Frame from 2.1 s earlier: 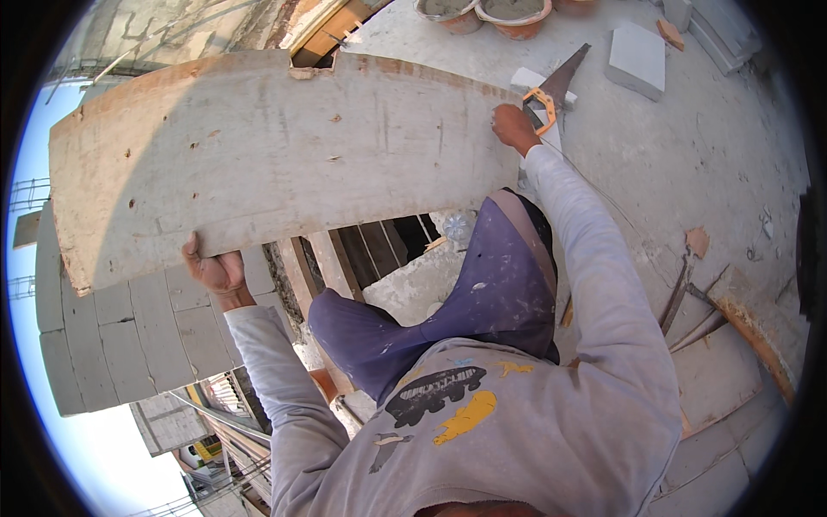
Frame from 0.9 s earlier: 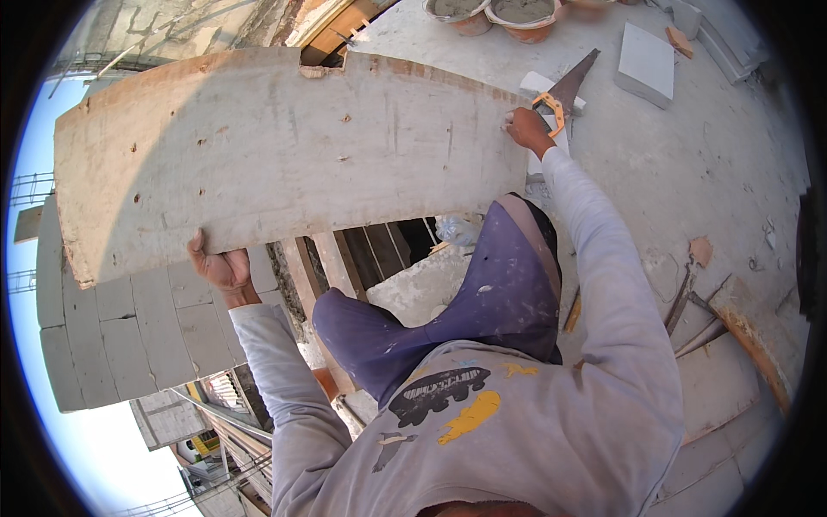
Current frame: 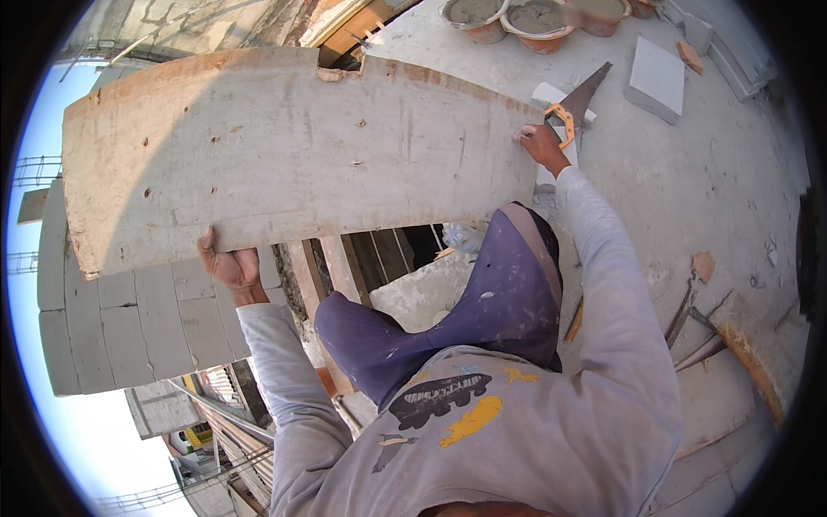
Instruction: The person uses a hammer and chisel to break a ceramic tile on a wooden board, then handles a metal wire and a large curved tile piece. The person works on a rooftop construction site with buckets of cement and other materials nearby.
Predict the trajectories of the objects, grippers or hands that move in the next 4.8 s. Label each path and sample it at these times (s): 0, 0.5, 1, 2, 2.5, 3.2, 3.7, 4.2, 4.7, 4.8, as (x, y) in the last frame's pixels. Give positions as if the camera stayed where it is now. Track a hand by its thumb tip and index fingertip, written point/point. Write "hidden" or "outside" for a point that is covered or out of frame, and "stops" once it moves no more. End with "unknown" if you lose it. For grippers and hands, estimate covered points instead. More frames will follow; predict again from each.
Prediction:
notched plywood board: (311, 150) (311, 156) (308, 161) (303, 171) (319, 164) (312, 149) (308, 138) (312, 141) (310, 152) (311, 152)
thin metal tie wire: (580, 155) (581, 152) (583, 151) (608, 181) (621, 198) (618, 174) (615, 171) (574, 196) (613, 181) (628, 141)
right hand: (517, 138)/(520, 138) (516, 137)/(521, 135) (515, 137)/(519, 134) (520, 148)/(523, 145) (530, 145)/(532, 144) (633, 205)/(636, 196) (609, 153)/(599, 156) (520, 282)/(521, 285) (543, 287)/(549, 296) (555, 224)/(555, 229)

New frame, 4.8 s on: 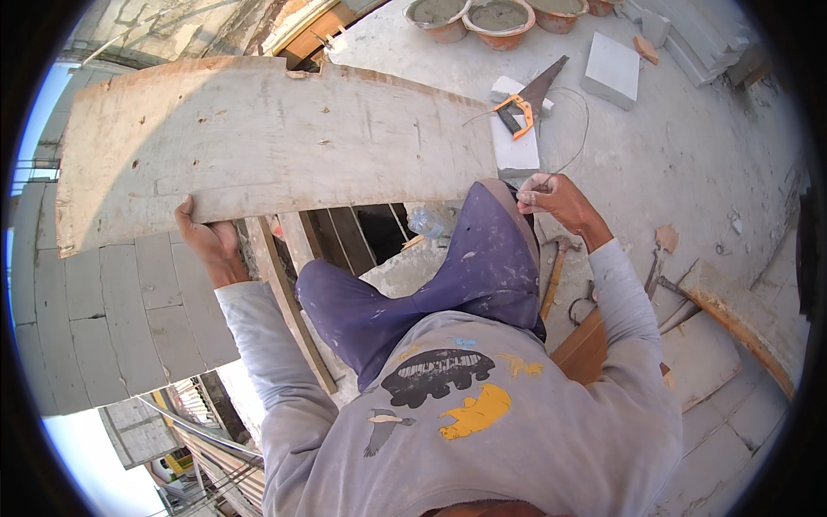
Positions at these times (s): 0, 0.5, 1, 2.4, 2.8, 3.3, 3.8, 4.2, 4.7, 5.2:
notched plywood board: (280, 136) (273, 142) (270, 142) hidden (268, 148) (268, 147) (269, 145) (275, 142) (279, 121) (285, 82)
thin metal tie wire: (585, 114) (536, 69) (536, 63) (501, 47) (511, 44) (516, 45) (536, 60) (514, 64) (559, 89) (571, 100)
left hand: (186, 198)/(191, 178) (177, 210)/(182, 190) (175, 218)/(177, 198) unknown
right hand: (521, 195)/(521, 201) (483, 142)/(484, 141) (482, 140)/(483, 139) (472, 141)/(478, 140) (474, 140)/(481, 138) (476, 142)/(481, 146) (469, 144)/(474, 142) (471, 143)/(474, 141) (481, 141)/(478, 144) (483, 137)/(482, 141)

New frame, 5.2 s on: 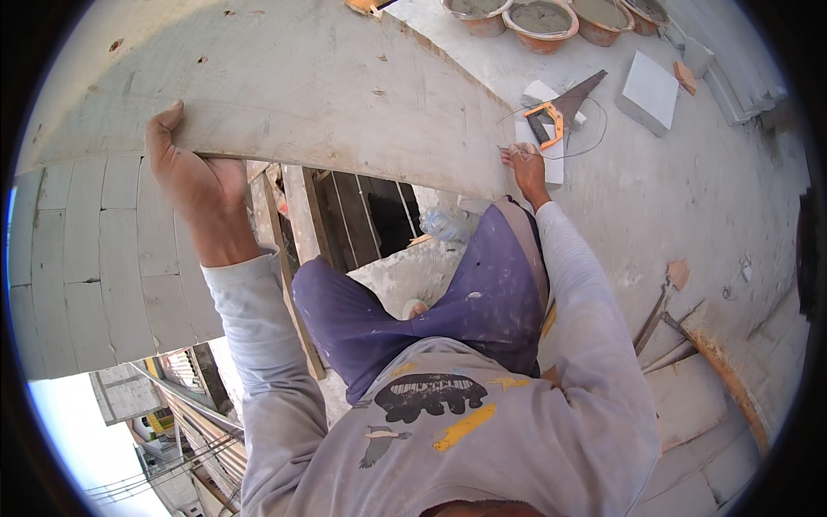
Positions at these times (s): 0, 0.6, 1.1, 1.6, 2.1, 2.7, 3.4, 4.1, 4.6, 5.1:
notched plywood board: (304, 65) (363, 52) (442, 219) outside outside outside (491, 73) (457, 90) (431, 98) outside
thin metal tie wire: (603, 119) (609, 106) (582, 128) (545, 139) (512, 149) (463, 160) (452, 160) stops
long doubled metal tie wire: hidden hidden hidden hidden hidden hidden (381, 369) (378, 348) (310, 383) (181, 355)
left hand: (172, 107)/(181, 95) outside unknown
right hand: (508, 144)/(506, 147) (530, 134)/(522, 143) (532, 139)/(529, 147) (557, 65)/(571, 51) (530, 73)/(564, 55) (556, 74)/(596, 61) (587, 73)/(610, 37) (522, 62)/(605, 86) (512, 78)/(597, 88) (516, 87)/(547, 65)

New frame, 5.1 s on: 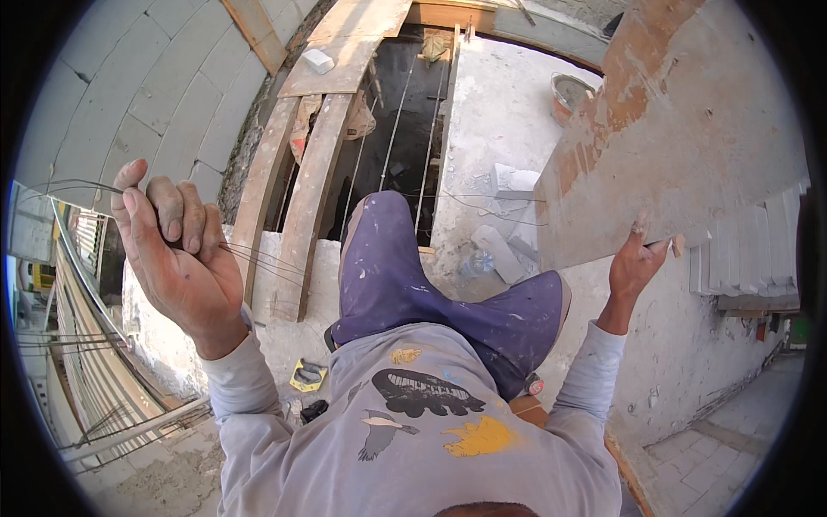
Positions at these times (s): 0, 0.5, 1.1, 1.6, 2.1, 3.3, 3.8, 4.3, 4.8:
notched plywood board: (678, 136) (439, 60) (374, 261) (377, 263) (366, 266) stops
long doubled metal tie wire: (233, 248) (164, 172) (251, 144) (305, 133) (490, 137) (518, 210) (450, 249) (463, 120) (370, 199)
left hand: (126, 199)/(141, 161) (39, 156)/(61, 103) (43, 316)/(44, 291) (292, 148)/(299, 145) (378, 157)/(391, 145) (548, 161)/(556, 178) (483, 103)/(495, 111) (290, 48)/(290, 47) (233, 55)/(233, 56)
right hand: (641, 213)/(654, 210) (531, 246)/(548, 203) (412, 312)/(386, 296) (397, 319)/(393, 277) (627, 111)/(617, 93) (580, 148)/(571, 117) (482, 195)/(476, 175) (594, 211)/(588, 215) (517, 289)/(518, 288)

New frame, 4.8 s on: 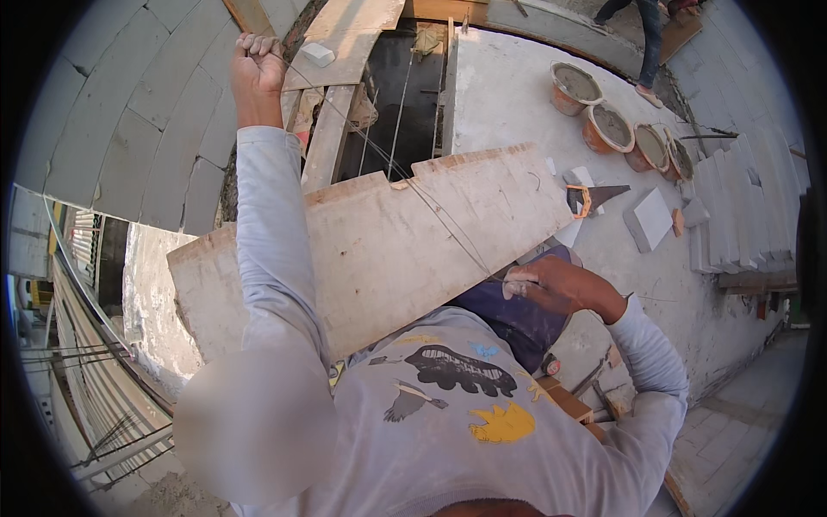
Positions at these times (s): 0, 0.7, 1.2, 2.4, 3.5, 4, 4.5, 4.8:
long doubled metal tie wire: (401, 174) (370, 233) (461, 143) (477, 229) (442, 170) (415, 158) (379, 197) (394, 191)
left hand: (241, 42)/(241, 43) (190, 90)/(191, 92) (248, 102)/(252, 103) (402, 171)/(390, 205) (372, 72)/(391, 74) (334, 62)/(354, 58) (317, 73)/(329, 73) (319, 76)/(328, 76)
right hand: (547, 258)/(546, 259) (557, 313)/(548, 313) (659, 224)/(651, 231) (585, 267)/(584, 271) (553, 311)/(558, 286) (466, 218)/(464, 219) (470, 255)/(468, 263) (468, 266)/(468, 271)

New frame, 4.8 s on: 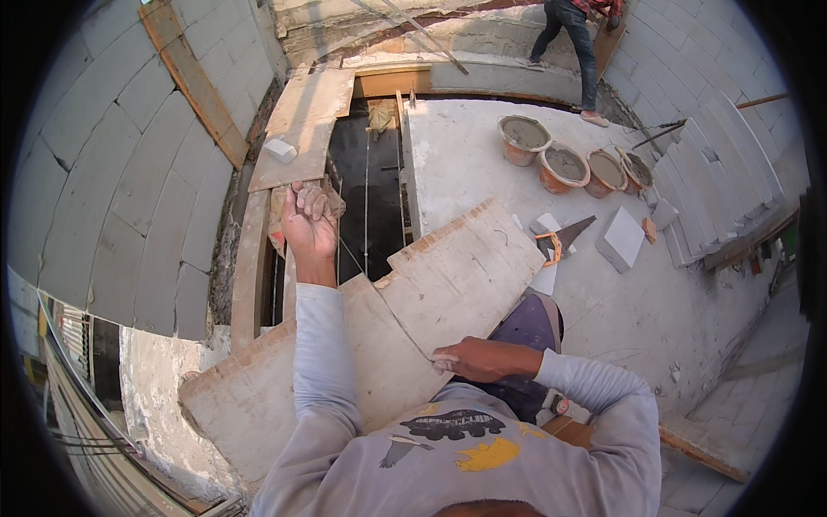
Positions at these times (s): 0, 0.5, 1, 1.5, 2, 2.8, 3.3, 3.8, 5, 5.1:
long doubled metal tie wire: (377, 292) (422, 251) (424, 247) (400, 289) (397, 274) (360, 310) (417, 211) (422, 219) stops
left hand: (289, 188)/(297, 189) (280, 205)/(289, 206) (340, 206)/(358, 200) (322, 210)/(344, 196) (265, 233)/(283, 212) (234, 237)/(245, 212) (260, 213)/(262, 206) (273, 204)/(279, 191) (292, 203)/(283, 199) (292, 203)/(283, 200)
right hand: (458, 345)/(458, 348) (519, 281)/(511, 297) (475, 273)/(472, 265) (458, 326)/(457, 327) (495, 317)/(488, 319) (501, 397)/(499, 400) (470, 307)/(465, 307) (457, 315)/(452, 314) (447, 319)/(447, 316) (448, 317)/(447, 316)

